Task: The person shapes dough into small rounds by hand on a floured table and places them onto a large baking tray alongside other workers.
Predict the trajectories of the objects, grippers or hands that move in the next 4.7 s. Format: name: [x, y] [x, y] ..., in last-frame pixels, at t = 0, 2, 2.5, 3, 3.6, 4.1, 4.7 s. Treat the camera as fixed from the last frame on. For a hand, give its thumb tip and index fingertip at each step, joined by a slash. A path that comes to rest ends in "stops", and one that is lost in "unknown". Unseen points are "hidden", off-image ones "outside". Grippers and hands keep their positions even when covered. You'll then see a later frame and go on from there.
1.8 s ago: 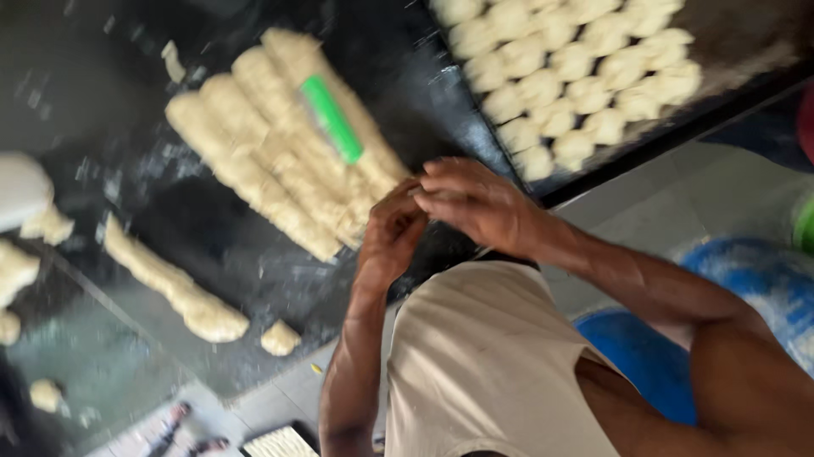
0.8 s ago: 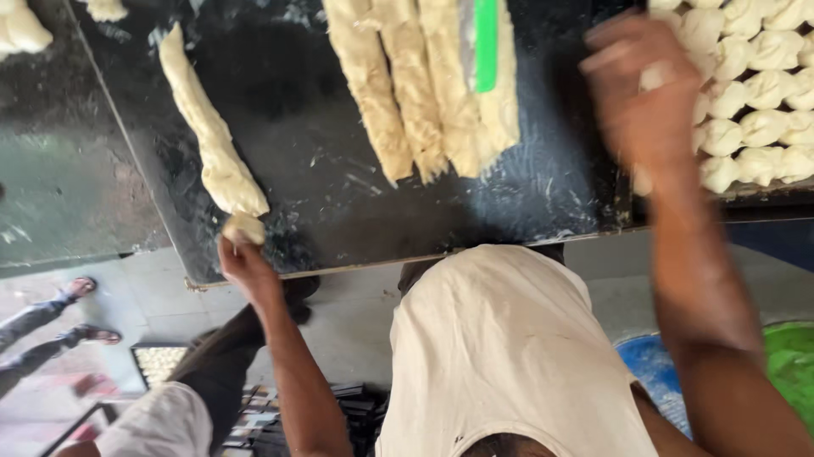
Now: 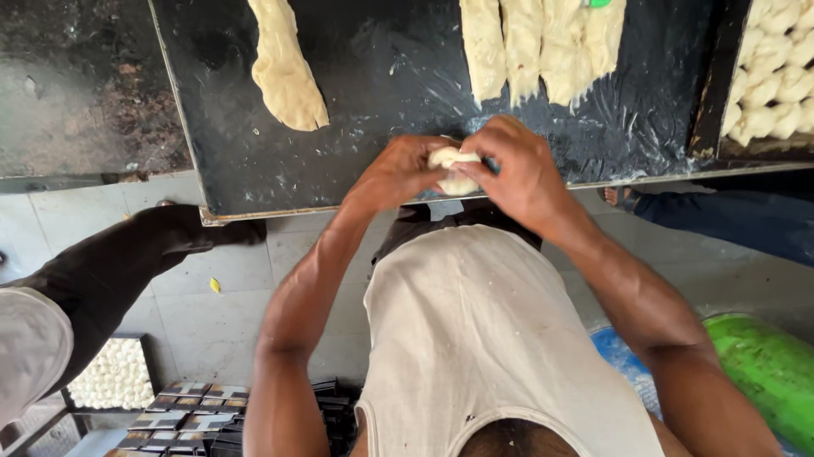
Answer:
long dough strip: [482, 51] [482, 51] [482, 51] [503, 64] [529, 82] [446, 158] [493, 148]
left hand: [449, 169]/[461, 141] [509, 82]/[515, 72] [381, 145]/[385, 132] [244, 217]/[247, 193] [465, 112]/[457, 48] [431, 185]/[402, 116] [500, 173]/[476, 133]

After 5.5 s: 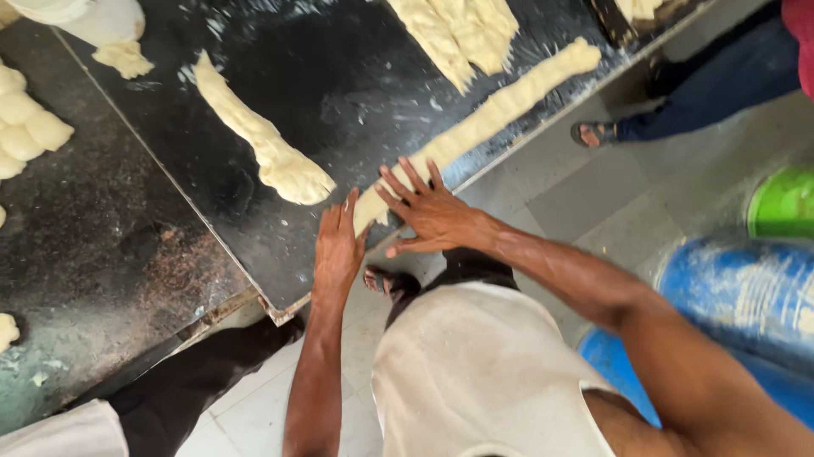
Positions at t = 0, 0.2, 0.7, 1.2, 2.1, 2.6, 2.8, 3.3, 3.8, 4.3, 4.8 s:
green-handled dough scraper: hidden hidden hidden hidden [353, 173] [460, 64] [495, 37] outside outside stops
long dough strip: [477, 127] [456, 134] [439, 152] [439, 152] [439, 152] [439, 152] hidden hidden hidden hidden hidden
cut dough piece: hidden hidden hidden hidden [249, 279] [334, 217] [367, 187] [368, 176] [375, 161] [367, 125] [375, 139]
left hand: [367, 230]/[347, 187] [346, 254]/[318, 209] [317, 290]/[277, 260] [319, 291]/[278, 260] [250, 296]/[237, 270] [334, 227]/[333, 207] [376, 196]/[362, 178] [370, 187]/[343, 158] [385, 165]/[365, 139] [372, 133]/[362, 111] [376, 144]/[382, 116]
right hand: [393, 255]/[378, 180] [364, 288]/[344, 211] unknown

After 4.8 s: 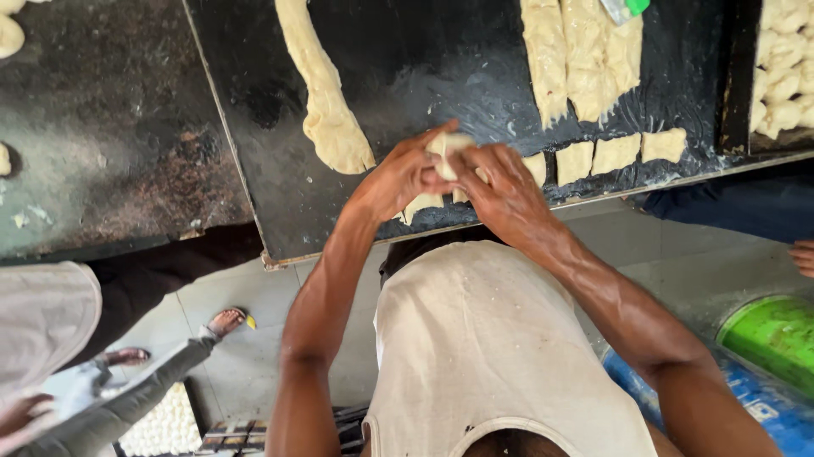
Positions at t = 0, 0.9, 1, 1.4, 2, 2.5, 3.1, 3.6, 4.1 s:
cut dough piece: [448, 152] [526, 157] [545, 136] [719, 135] hidden hidden hidden hidden hidden
cut dough piece: [663, 145] [663, 145] [663, 145] [663, 145] [663, 145] [608, 131] [499, 141] [410, 149] [452, 152]
cut dough piece: [616, 154] [616, 154] [616, 154] [616, 154] [616, 154] [514, 109] [390, 74] [390, 87] [390, 87]
left hand: [445, 156]/[461, 131] [515, 156]/[527, 141] [534, 145]/[549, 136] [680, 130]/[722, 131] [604, 135]/[612, 107] [484, 92]/[510, 95] [383, 74]/[376, 55] [413, 156]/[415, 126] [460, 170]/[455, 131]
right hand: [459, 188]/[455, 159] [528, 165]/[531, 137] [553, 171]/[558, 135] [753, 132]/[731, 126] outside [611, 142]/[620, 129] [420, 138]/[410, 132] [430, 156]/[421, 142] [471, 159]/[462, 142]

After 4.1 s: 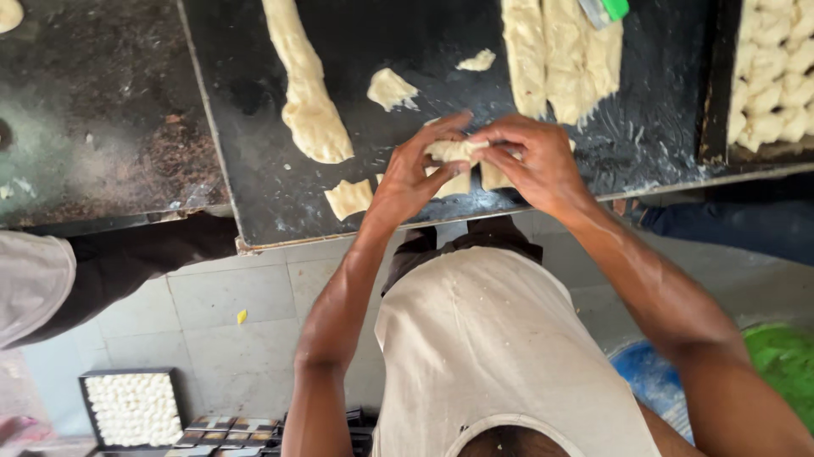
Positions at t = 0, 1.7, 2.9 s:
cut dough piece: [549, 158] [549, 158] [478, 152]
cut dough piece: [496, 175] [527, 150] [438, 85]
left hand: [463, 170]/[459, 129] [516, 163]/[531, 139] [470, 156]/[469, 102]
right hand: [475, 159]/[467, 141] [728, 94]/[746, 100] [478, 145]/[483, 121]

